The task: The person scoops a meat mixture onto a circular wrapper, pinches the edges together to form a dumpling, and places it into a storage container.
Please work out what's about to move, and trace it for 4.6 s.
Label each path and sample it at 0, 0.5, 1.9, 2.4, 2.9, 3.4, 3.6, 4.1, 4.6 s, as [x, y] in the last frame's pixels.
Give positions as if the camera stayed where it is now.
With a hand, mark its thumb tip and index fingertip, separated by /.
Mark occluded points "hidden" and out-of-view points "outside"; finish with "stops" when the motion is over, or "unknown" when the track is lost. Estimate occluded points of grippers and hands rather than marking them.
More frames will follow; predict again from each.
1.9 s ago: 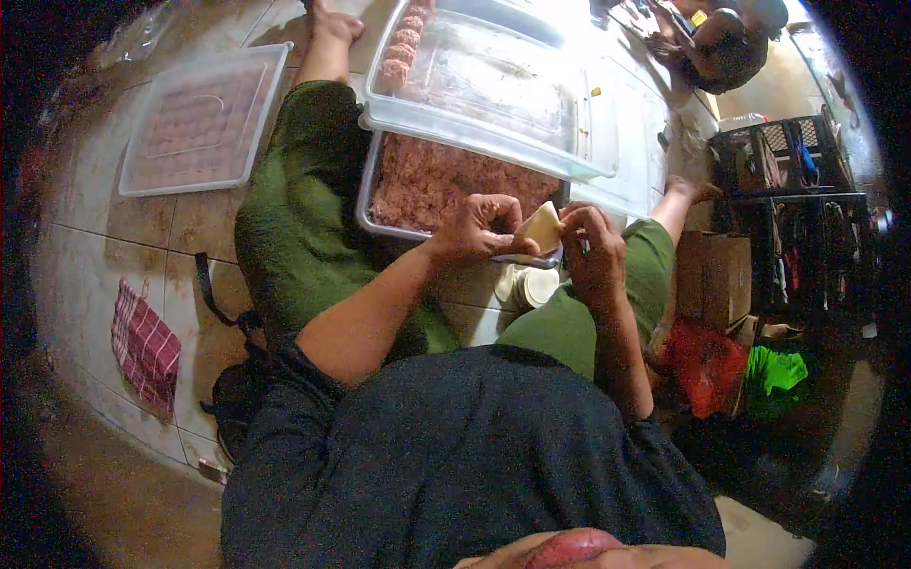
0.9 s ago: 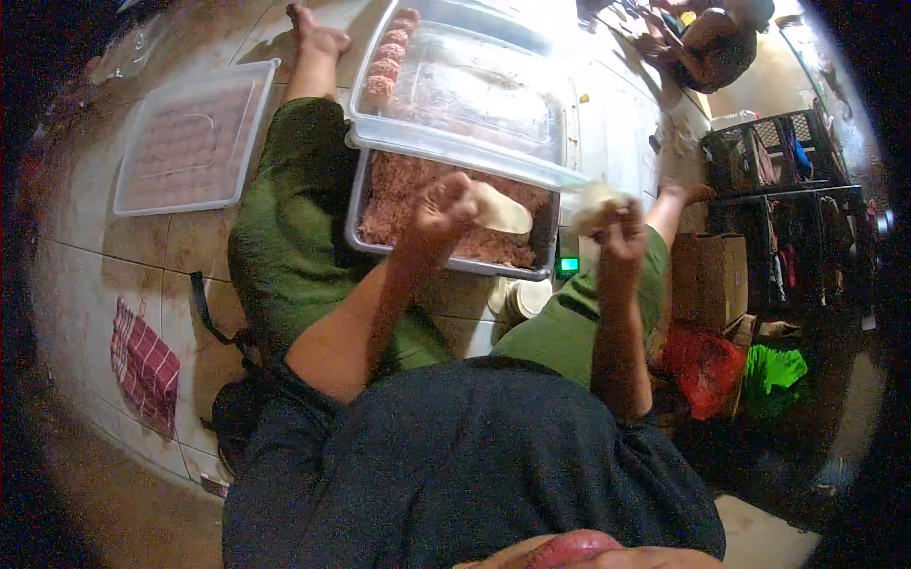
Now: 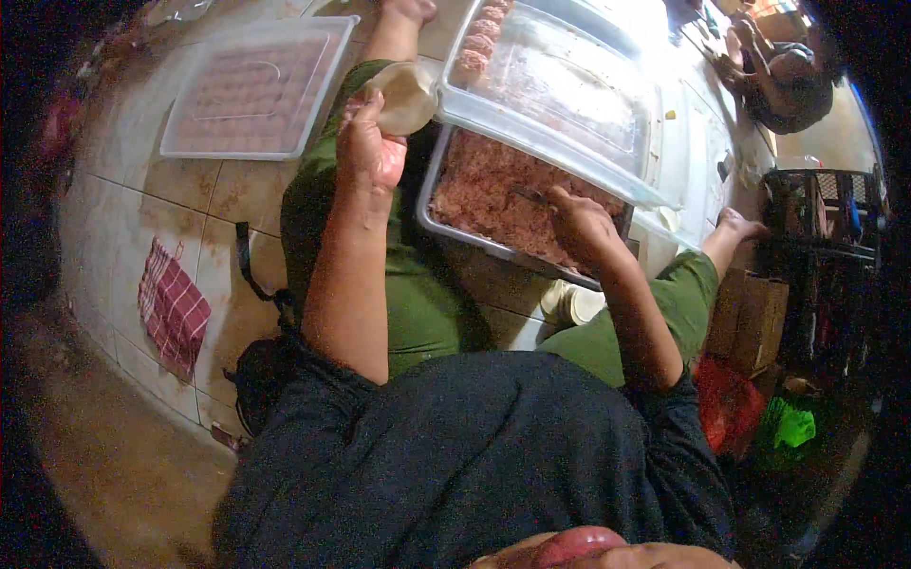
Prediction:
round wrapper filled to make a meat dumpling: [404, 98] [420, 93] [543, 184] [529, 177] [524, 171] [535, 175] [525, 168] [498, 157] [511, 161]
metal fork: [547, 201] hidden [577, 182] [589, 187] [551, 199] [564, 184] [570, 179] [611, 227] [611, 226]
left hand: [376, 86]/[376, 81] [404, 87]/[396, 75] [512, 151]/[549, 159] [495, 143]/[533, 147] [485, 139]/[524, 141] [464, 127]/[542, 142] [458, 126]/[533, 138] [440, 127]/[495, 129] [459, 127]/[498, 130]
right hand: [555, 211]/[555, 199] [526, 188]/[528, 189] [580, 204]/[577, 187] [606, 208]/[602, 189] [568, 226]/[551, 193] [580, 206]/[573, 187] [583, 211]/[578, 187] [617, 236]/[615, 228] [576, 243]/[582, 244]

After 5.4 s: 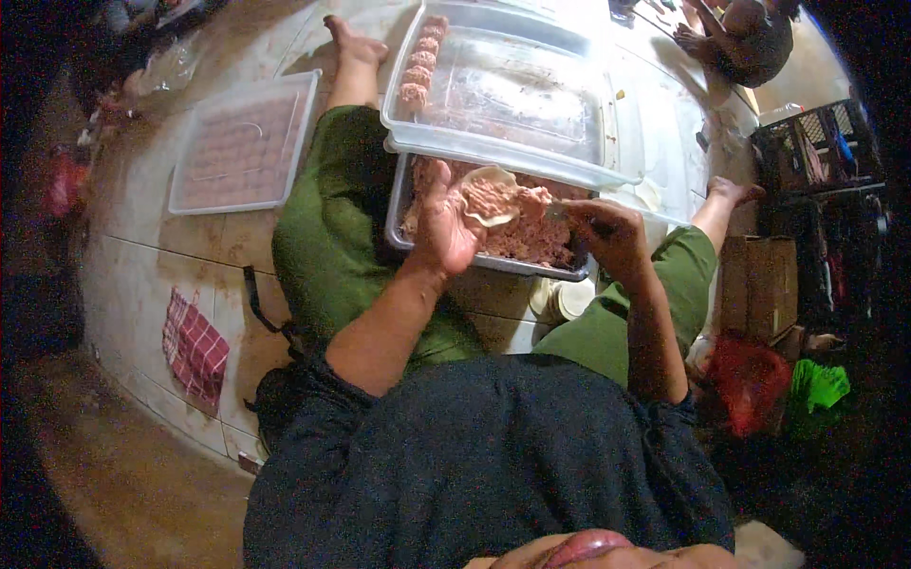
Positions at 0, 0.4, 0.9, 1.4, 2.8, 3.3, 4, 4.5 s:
round wrapper filled to make a meat dumpling: [488, 196] [522, 218] [535, 250] [524, 223] [476, 209] [512, 227] [518, 250] [529, 283]
metal fork: [564, 209] [557, 253] [579, 247] [585, 261] [532, 203] [535, 227] [564, 243] [551, 251]
left hand: [440, 159]/[501, 171] [528, 216]/[524, 187] [560, 258]/[557, 215] [492, 201]/[533, 188] [435, 189]/[472, 180] [454, 195]/[518, 196] [444, 207]/[521, 198] [502, 235]/[522, 218]
right hand: [570, 225]/[567, 208] [568, 275]/[560, 251] [608, 251]/[608, 247] [613, 273]/[614, 267] [545, 217]/[541, 201] [555, 244]/[549, 232] [582, 256]/[587, 249] [548, 265]/[538, 258]

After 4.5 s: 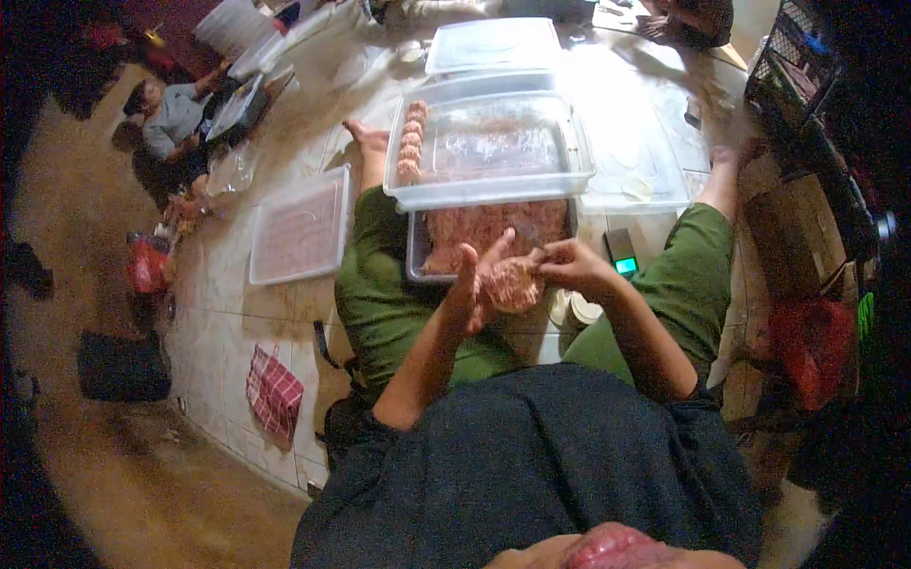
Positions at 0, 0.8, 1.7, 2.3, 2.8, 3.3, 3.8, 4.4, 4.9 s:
round wrapper filled to make a meat dumpling: [512, 284] [488, 247] [472, 243] [488, 246] [486, 241] [483, 235] [488, 255] [494, 262] [502, 264]
metal fork: [535, 259] [529, 303] [543, 261] [553, 230] [537, 235] [519, 241] [498, 248] [523, 256] [525, 268]
left hand: [463, 245]/[505, 238] [517, 262]/[463, 190] [508, 250]/[450, 207] [527, 253]/[450, 182] [530, 248]/[444, 190] [515, 238]/[447, 185] [509, 254]/[498, 243] [520, 271]/[513, 246] [512, 260]/[494, 225]
right hand: [533, 270]/[528, 268] [533, 255]/[516, 249] [509, 269]/[500, 252] [528, 247]/[523, 249] [513, 264]/[506, 264] [513, 261]/[504, 249] [521, 248]/[508, 234] [544, 255]/[534, 242] [541, 269]/[533, 255]

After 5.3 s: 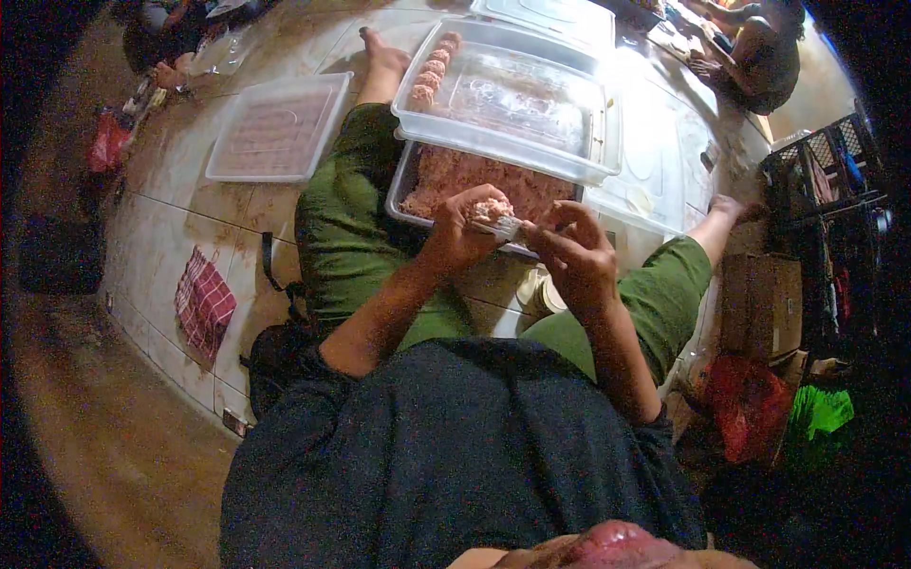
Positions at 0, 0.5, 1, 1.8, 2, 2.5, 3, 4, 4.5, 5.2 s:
metal fork: [524, 232] [563, 212] [517, 232] [530, 237] [529, 238] [528, 232] [528, 235] [538, 232] [534, 241] [525, 251]
left hand: [513, 229]/[504, 211] [523, 232]/[475, 147] [510, 235]/[502, 224] [516, 237]/[501, 171] [508, 240]/[505, 224] [513, 237]/[496, 197] [505, 232]/[506, 200] [515, 244]/[494, 166] [510, 251]/[502, 230] [516, 240]/[504, 182]
right hand: [541, 237]/[535, 223] [573, 233]/[570, 215] [536, 244]/[535, 233] [546, 244]/[548, 233] [545, 250]/[549, 249] [547, 241]/[549, 229] [543, 240]/[540, 232] [550, 248]/[549, 234] [553, 246]/[552, 235] [536, 260]/[539, 252]

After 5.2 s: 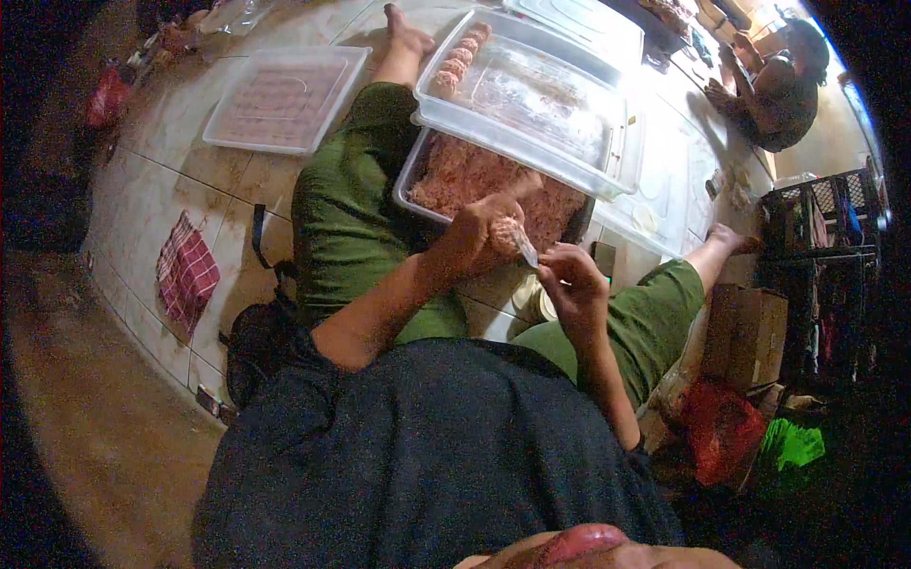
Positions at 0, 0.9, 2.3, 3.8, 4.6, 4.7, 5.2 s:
round wrapper filled to make a meat dumpling: [505, 235] [505, 220] [485, 236] [504, 230] [482, 224] [490, 219] [491, 222]
metal fork: [532, 257] [573, 242] [569, 232] [540, 243] [534, 245] [553, 233] [537, 232]
left hand: [528, 247]/[523, 185] [524, 246]/[497, 156] [513, 257]/[509, 217] [525, 249]/[515, 169] [512, 237]/[503, 217] [513, 240]/[504, 221] [513, 250]/[501, 174]
right hand: [542, 268]/[547, 261] [578, 250]/[582, 245] [566, 252]/[569, 235] [551, 265]/[551, 249] [546, 262]/[547, 246] [554, 258]/[558, 243] [542, 256]/[542, 240]

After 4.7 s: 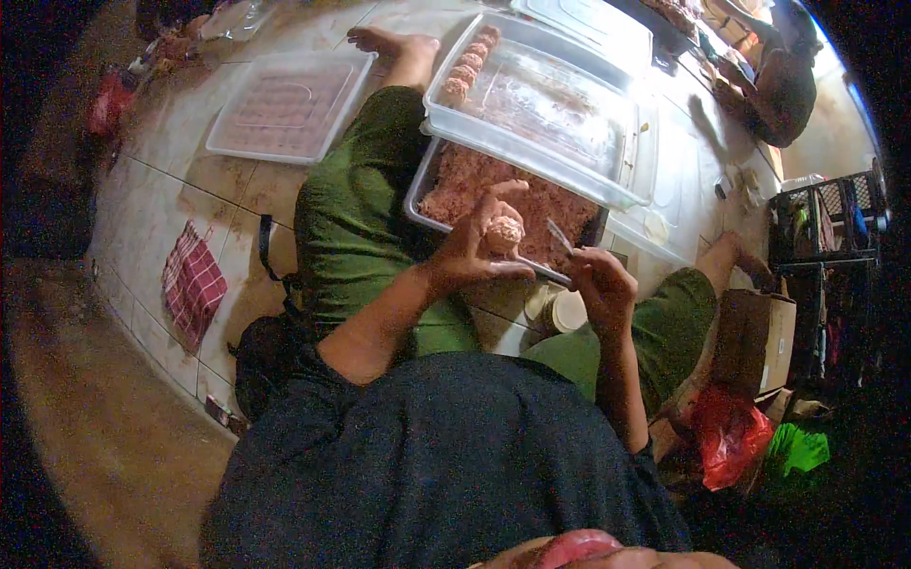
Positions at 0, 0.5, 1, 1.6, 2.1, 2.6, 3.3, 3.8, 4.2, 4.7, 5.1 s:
round wrapper filled to make a meat dumpling: [504, 235] [505, 237] [496, 237] [484, 217] [507, 227] [623, 268] [608, 263] [605, 263] [632, 278] [510, 116] [468, 116]
metal fork: [567, 245] [549, 244] [537, 259] [550, 241] [550, 244] stops
left hand: [528, 257]/[519, 236] [527, 266]/[514, 187] [519, 261]/[511, 241] [510, 250]/[484, 163] [486, 230]/[471, 164] [478, 200]/[485, 170] [456, 189]/[463, 173] [461, 196]/[465, 178] [458, 194]/[459, 177] [400, 144]/[394, 132] [407, 146]/[398, 133]
right hand: [569, 273]/[573, 257] [556, 271]/[556, 254] [552, 270]/[550, 256] [550, 239]/[551, 201] [507, 249]/[510, 199] [618, 267]/[617, 263] [650, 269]/[643, 260] [610, 264]/[607, 252] [626, 284]/[626, 266] [497, 107]/[501, 85] [470, 115]/[475, 91]

